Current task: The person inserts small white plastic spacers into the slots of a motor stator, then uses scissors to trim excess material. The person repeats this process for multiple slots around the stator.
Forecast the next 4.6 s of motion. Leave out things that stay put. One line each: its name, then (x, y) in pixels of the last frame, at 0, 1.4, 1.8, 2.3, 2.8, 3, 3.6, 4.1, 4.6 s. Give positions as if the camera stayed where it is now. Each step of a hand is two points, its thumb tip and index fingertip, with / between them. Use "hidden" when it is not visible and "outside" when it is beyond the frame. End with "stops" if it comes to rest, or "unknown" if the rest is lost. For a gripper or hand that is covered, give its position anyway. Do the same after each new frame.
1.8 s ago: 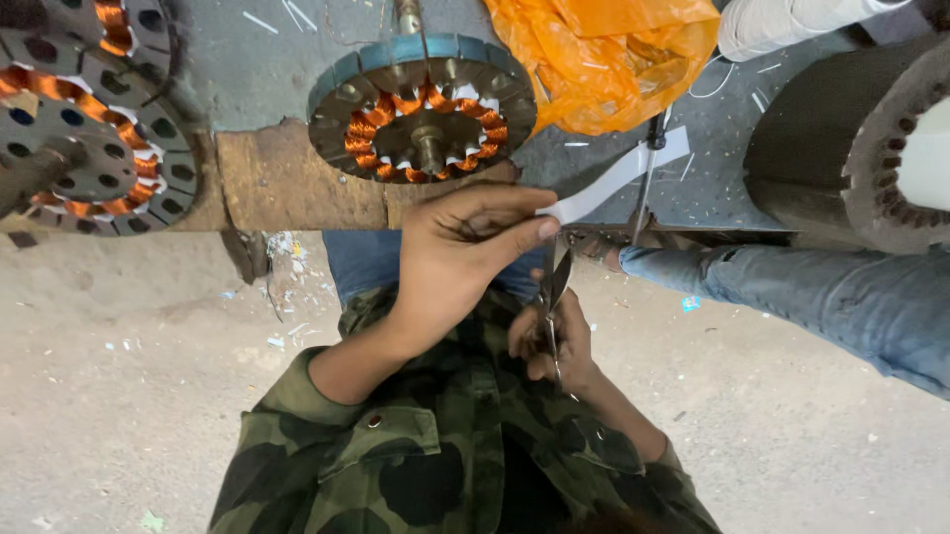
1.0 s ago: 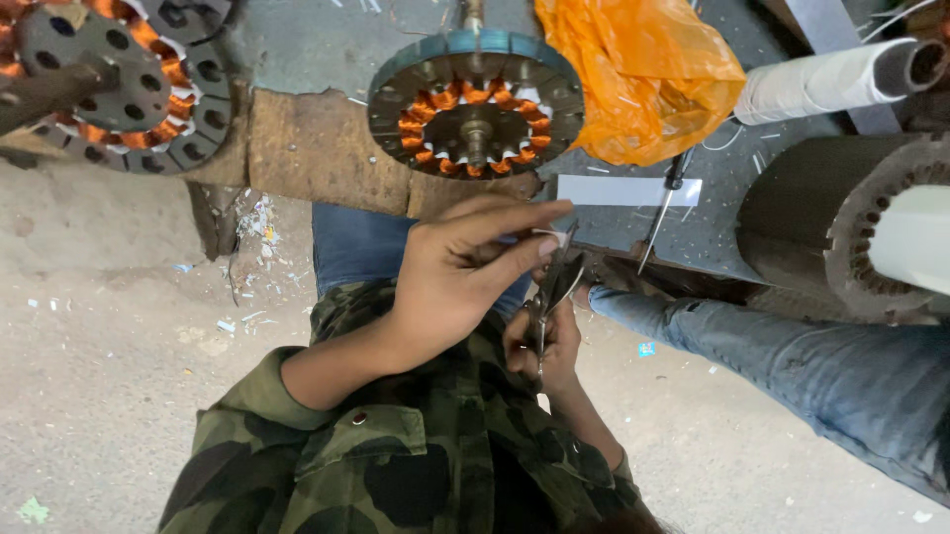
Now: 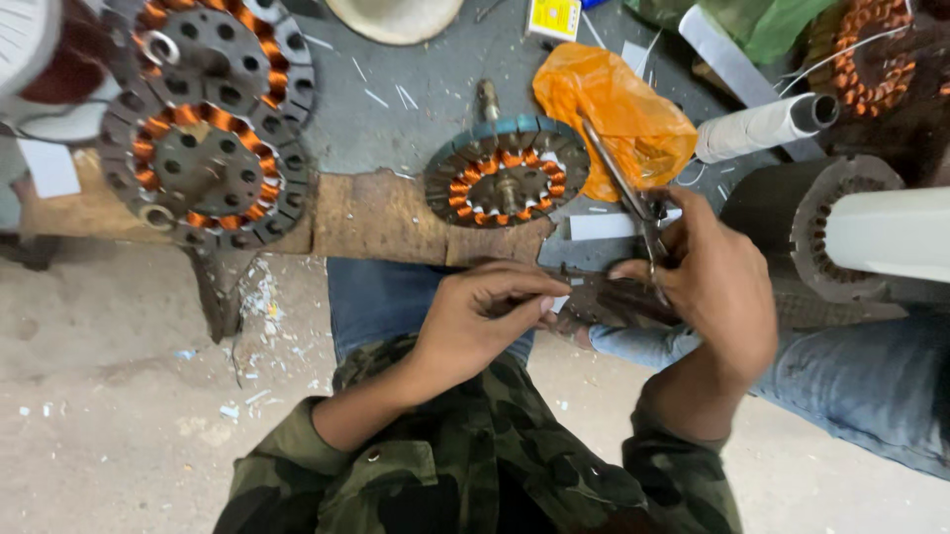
blue-rimmed motor stator with shaft: (505, 175) (521, 241) (523, 247) (526, 243) (527, 242) (529, 244) (533, 240) (526, 261) (526, 272)
large metal scissors: (638, 211) (635, 180) stops
small white plastic spacer: (558, 303) (532, 282) (539, 286) (547, 278) (529, 283) (533, 284) hidden hidden hidden
left hand: (544, 304)/(560, 289) (500, 284)/(512, 228) (510, 284)/(526, 237) (511, 281)/(528, 231) (519, 280)/(525, 230) (517, 285)/(526, 233) (518, 284)/(531, 226) (539, 304)/(517, 235) (521, 306)/(487, 304)
right hand: (619, 272)/(661, 192) (528, 297)/(538, 289) (534, 303)/(545, 289) (540, 302)/(542, 274) (543, 303)/(543, 269) (550, 309)/(545, 273) (567, 297)/(558, 268) (537, 279)/(562, 244) (535, 328)/(570, 277)

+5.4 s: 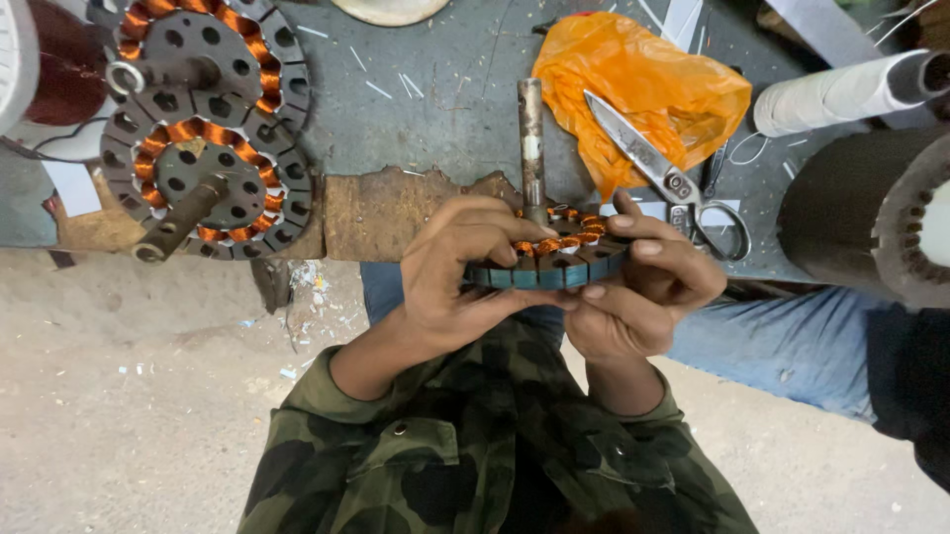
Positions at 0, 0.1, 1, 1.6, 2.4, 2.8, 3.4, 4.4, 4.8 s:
blue-rimmed motor stator with shaft: (546, 252) (546, 251) (530, 214) (532, 212) (527, 181) stops
large metal scissors: (674, 184) (674, 184) (674, 184) (674, 184) (687, 191) (849, 291) (593, 347) (603, 332) (598, 329)
long white plastic strip: (661, 212) (661, 212) (661, 212) (661, 212) (661, 212) (705, 260) (661, 256) (647, 227) (647, 227)
left hand: (561, 299)/(503, 247) (564, 298)/(503, 246) (531, 230)/(512, 151) (538, 241)/(539, 189) (591, 247)/(614, 222) (607, 270)/(635, 253) (592, 278)/(592, 250) (604, 268)/(610, 228) (601, 273)/(598, 222)
right hand: (557, 294)/(589, 284) (550, 283)/(588, 281) (576, 207)/(594, 221) (579, 209)/(577, 215) (693, 263)/(710, 194) (785, 317)/(871, 284) (563, 406)/(581, 319) (565, 378)/(596, 292) (566, 370)/(592, 292)

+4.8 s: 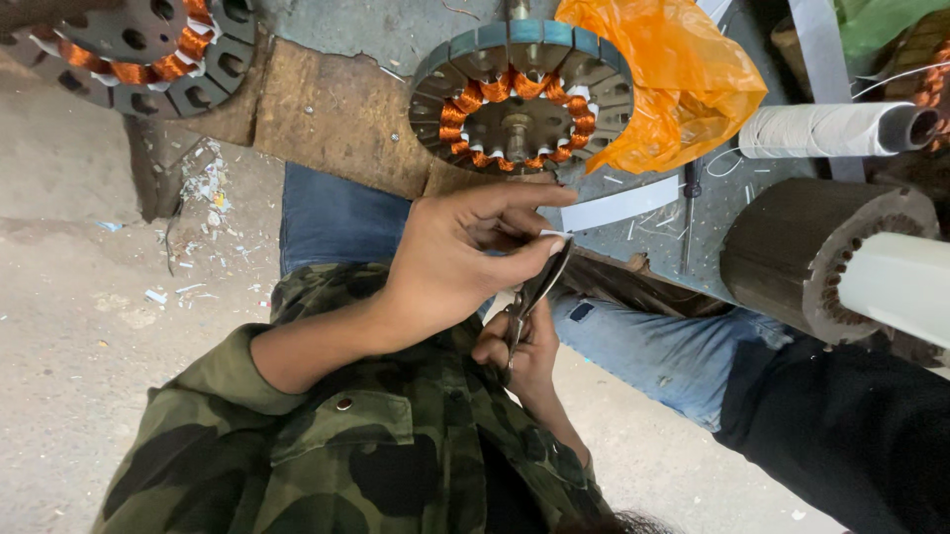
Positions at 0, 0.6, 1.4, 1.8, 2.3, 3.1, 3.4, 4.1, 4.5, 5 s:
blue-rimmed motor stator with shaft: (521, 102) (521, 102) (521, 102) (527, 146) (521, 197) (534, 199) (535, 196) (534, 199) (539, 199) (522, 207)
large metal scissors: (522, 309) (649, 206) (642, 156) stops
small white plastic spacer: (554, 234) (536, 279) (570, 261) (587, 252) (526, 240) (543, 239) (550, 237) hidden hidden hidden
left hand: (553, 246)/(565, 192) (522, 277)/(539, 263) (455, 141)/outside (501, 185)/(521, 110) (489, 243)/(518, 176) (509, 242)/(536, 181) (511, 236)/(539, 177) (508, 244)/(536, 186) (506, 246)/(543, 184) (501, 264)/(534, 169)
right hand: (480, 342)/(524, 271) (585, 253)/(683, 187) (575, 275)/(584, 263) (590, 252)/(632, 252) (520, 250)/(532, 251) (534, 257)/(541, 241) (538, 252)/(553, 234) (549, 274)/(542, 240) (573, 271)/(550, 234) (532, 234)/(612, 192)

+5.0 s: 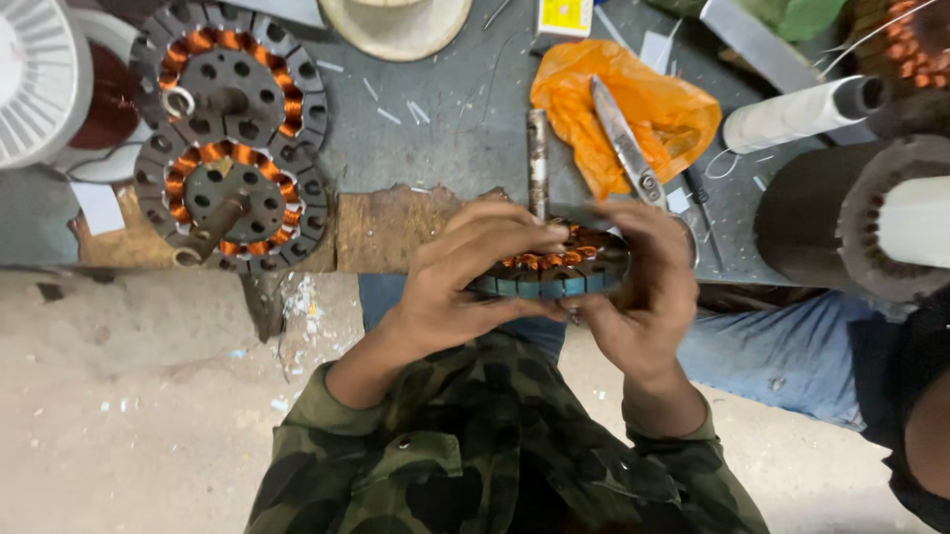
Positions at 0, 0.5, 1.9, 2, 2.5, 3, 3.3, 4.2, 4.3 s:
blue-rimmed motor stator with shaft: (548, 264) (547, 285) (546, 246) (542, 246) (546, 242) (538, 232) (524, 192) (524, 201) (524, 201)
large metal scissors: (647, 182) (647, 182) (647, 182) (647, 182) (647, 182) (647, 182) (647, 182) (709, 307) (718, 334)
long white plastic strip: (675, 202) (675, 202) (675, 202) (675, 202) (675, 202) (675, 202) (675, 202) (678, 278) (697, 287)
left hand: (549, 311)/(550, 231) (546, 328)/(535, 289) (548, 290)/(532, 219) (540, 281)/(514, 195) (555, 290)/(549, 215) (545, 260)/(545, 209) (517, 188)/(506, 145) (571, 299)/(593, 286) (592, 306)/(600, 286)
right hand: (566, 280)/(622, 228) (564, 297)/(588, 282) (577, 255)/(629, 265) (568, 264)/(620, 268) (582, 249)/(596, 259) (570, 235)/(579, 241) (671, 237)/(688, 222) (693, 355)/(736, 296) (675, 356)/(738, 313)

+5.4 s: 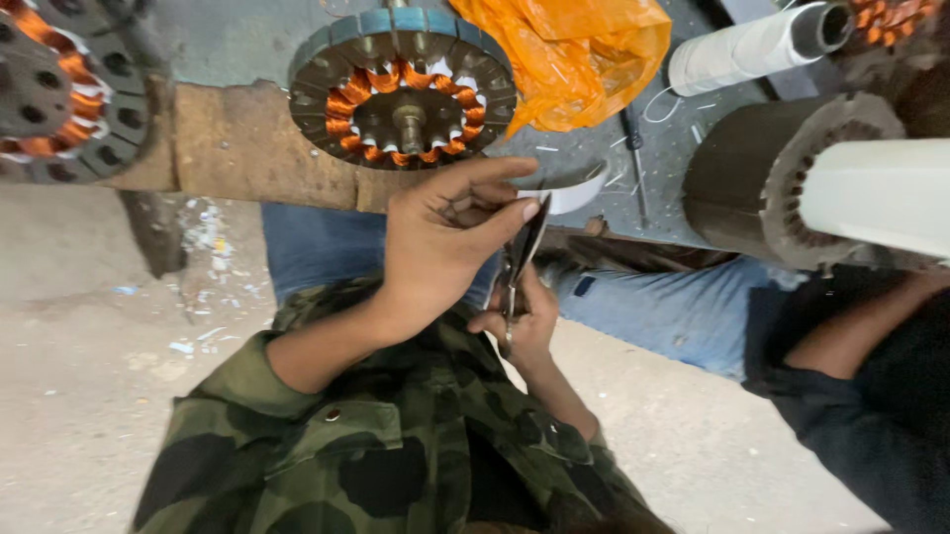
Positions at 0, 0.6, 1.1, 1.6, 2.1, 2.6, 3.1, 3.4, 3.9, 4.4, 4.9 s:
blue-rimmed motor stator with shaft: (402, 93) (402, 93) (402, 93) (402, 93) (402, 93) (402, 93) (393, 145) (413, 178) (417, 183) (431, 178) (436, 177)
large metal scissors: (517, 274) (530, 274) (515, 275) (584, 147) (579, 128) stops
small white plastic spacer: hidden (533, 200) (515, 202) (452, 243) (441, 237) (498, 230) (542, 233) (492, 244) (463, 223) (476, 220) (488, 215)
left hand: (528, 209)/(528, 162) (527, 213)/(538, 164) (514, 215)/(520, 156) (447, 245)/(456, 222) (431, 230)/(435, 214) (348, 139)/outside (405, 192)/(398, 120) (426, 220)/(422, 144) (426, 235)/(427, 161) (439, 231)/(453, 162) (448, 224)/(459, 157)
right hand: (460, 323)/(511, 244) (493, 335)/(528, 235) (463, 319)/(510, 249) (538, 221)/(623, 139) (480, 283)/(507, 233) (507, 245)/(517, 234) (538, 236)/(561, 223) (486, 245)/(497, 256) (457, 228)/(467, 231) (472, 216)/(470, 224) (478, 234)/(478, 213)

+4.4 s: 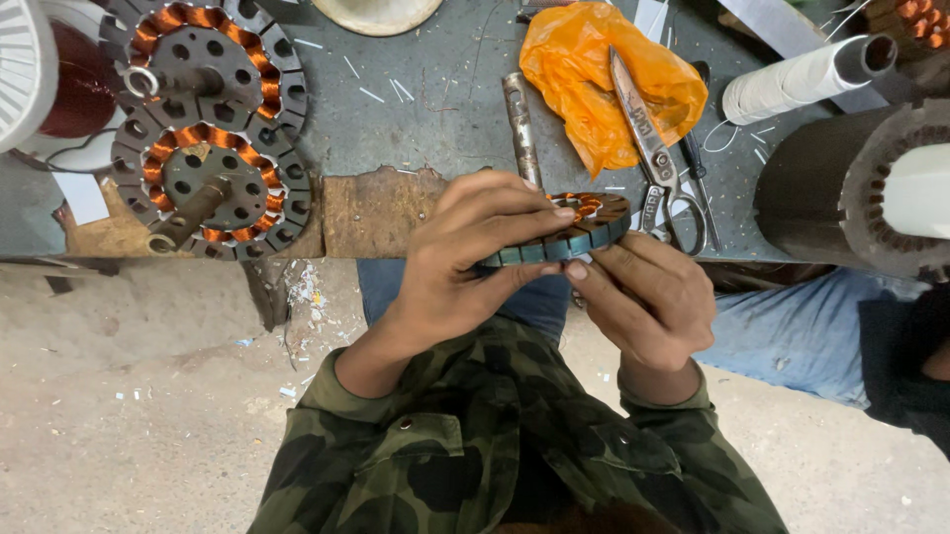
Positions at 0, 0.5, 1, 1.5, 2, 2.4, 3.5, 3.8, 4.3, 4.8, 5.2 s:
blue-rimmed motor stator with shaft: (546, 230) (553, 229) (554, 230) (577, 244) (580, 238) (570, 240) (546, 271) (549, 268) (548, 266) (544, 266) (556, 232)
left hand: (548, 272)/(561, 214) (556, 265)/(566, 210) (549, 262)/(566, 209) (530, 263)/(543, 220) (536, 258)/(549, 214) (554, 260)/(561, 214) (541, 323)/(543, 248) (539, 321)/(542, 251) (545, 314)/(541, 248) (557, 301)/(542, 232) (565, 271)/(559, 214)
right hand: (573, 257)/(577, 264) (583, 272)/(586, 254) (587, 270)/(576, 255) (582, 290)/(583, 264) (591, 295)/(592, 260) (602, 293)/(599, 248) (548, 278)/(572, 260) (561, 265)/(573, 261) (564, 269)/(571, 263) (558, 266)/(569, 239) (574, 238)/(598, 252)

